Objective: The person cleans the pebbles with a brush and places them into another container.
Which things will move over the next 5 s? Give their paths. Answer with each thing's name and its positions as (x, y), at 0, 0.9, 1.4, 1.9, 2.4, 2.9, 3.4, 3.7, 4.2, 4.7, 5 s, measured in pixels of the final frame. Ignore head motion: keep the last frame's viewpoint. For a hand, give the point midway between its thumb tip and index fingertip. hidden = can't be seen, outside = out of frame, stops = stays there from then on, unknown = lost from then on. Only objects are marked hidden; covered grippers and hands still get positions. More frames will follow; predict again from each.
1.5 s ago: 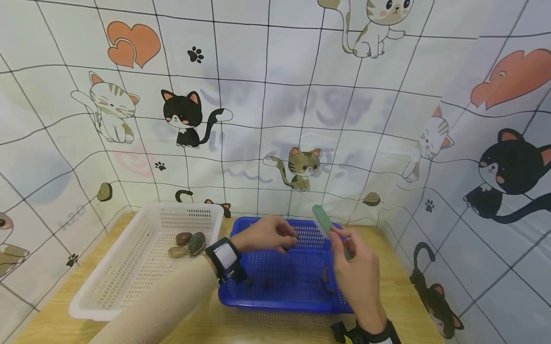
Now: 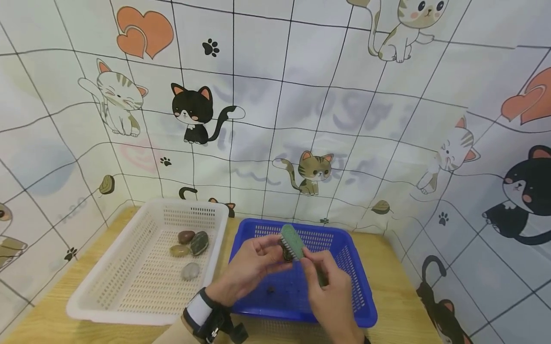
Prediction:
green scrub brush: (304, 254) (295, 258) (299, 254) (301, 251) (296, 252) (291, 258) (302, 253) (292, 257) (300, 252) (294, 255) (301, 253)
dark striped pebble: (286, 250) (275, 242) (275, 238) (276, 241) (282, 254) (279, 247) (275, 239) (270, 239) (271, 236) (277, 248) (272, 237)
left hand: (289, 242) (282, 238) (279, 236) (277, 237) (285, 244) (282, 240) (277, 237) (276, 237) (273, 235) (280, 240) (273, 236)
right hand: (308, 260) (300, 264) (303, 263) (303, 260) (299, 261) (296, 266) (305, 262) (296, 265) (303, 262) stops

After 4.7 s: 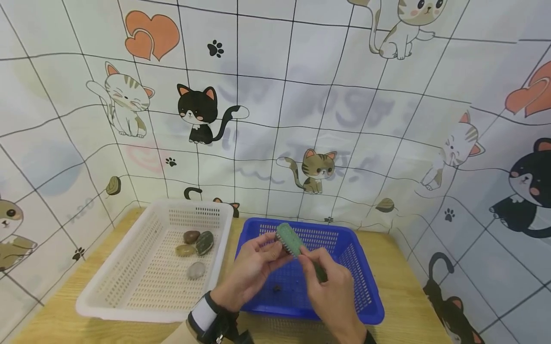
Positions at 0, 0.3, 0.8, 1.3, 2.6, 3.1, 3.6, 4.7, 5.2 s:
green scrub brush: (300, 251) (307, 249) (306, 253) (320, 247) (310, 250) (311, 251) (314, 249) (305, 253) (308, 251)
dark striped pebble: (283, 245) (278, 234) (267, 226) (272, 229) (283, 242) (280, 244) (278, 236) (281, 236) (286, 241)
left hand: (285, 237) (279, 233) (268, 223) (273, 226) (288, 243) (290, 244) (283, 235) (285, 234) (288, 237)
right hand: (306, 260) (310, 259) (310, 260) (324, 255) (316, 258) (316, 257) (318, 257) (309, 261) (312, 260)

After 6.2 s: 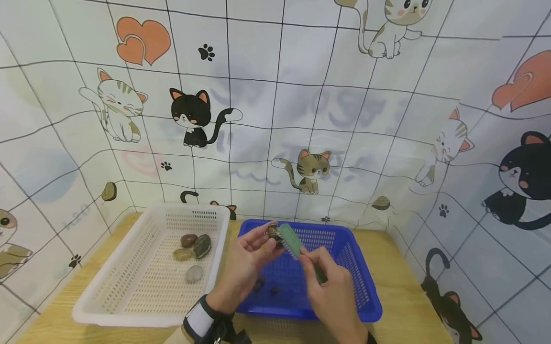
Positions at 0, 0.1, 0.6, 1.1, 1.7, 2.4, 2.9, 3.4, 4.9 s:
green scrub brush: (301, 251) (299, 253) (305, 250) (301, 252) (298, 256) (299, 255) (296, 257) (306, 251) (321, 247)
dark striped pebble: (276, 237) (275, 236) (283, 243) (287, 251) (280, 247) (283, 249) (286, 253) (289, 257) hidden
left hand: (279, 233) (280, 234) (285, 239) (289, 245) (284, 240) (287, 244) (285, 241) (289, 254) (182, 266)
right hand: (305, 261) (303, 262) (309, 259) (305, 261) (302, 264) (303, 263) (300, 267) (310, 260) (325, 250)

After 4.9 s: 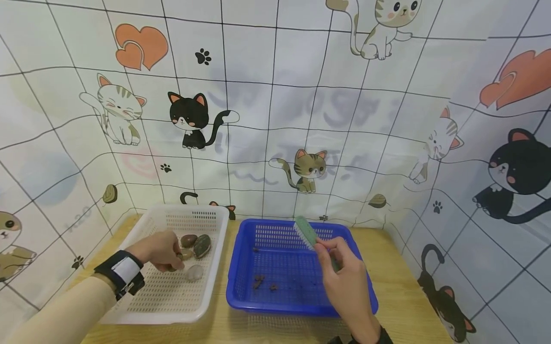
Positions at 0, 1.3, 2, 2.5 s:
green scrub brush: (317, 244) (328, 240) (320, 247) (323, 256)
left hand: (182, 266) (200, 248) (227, 268) (244, 285)

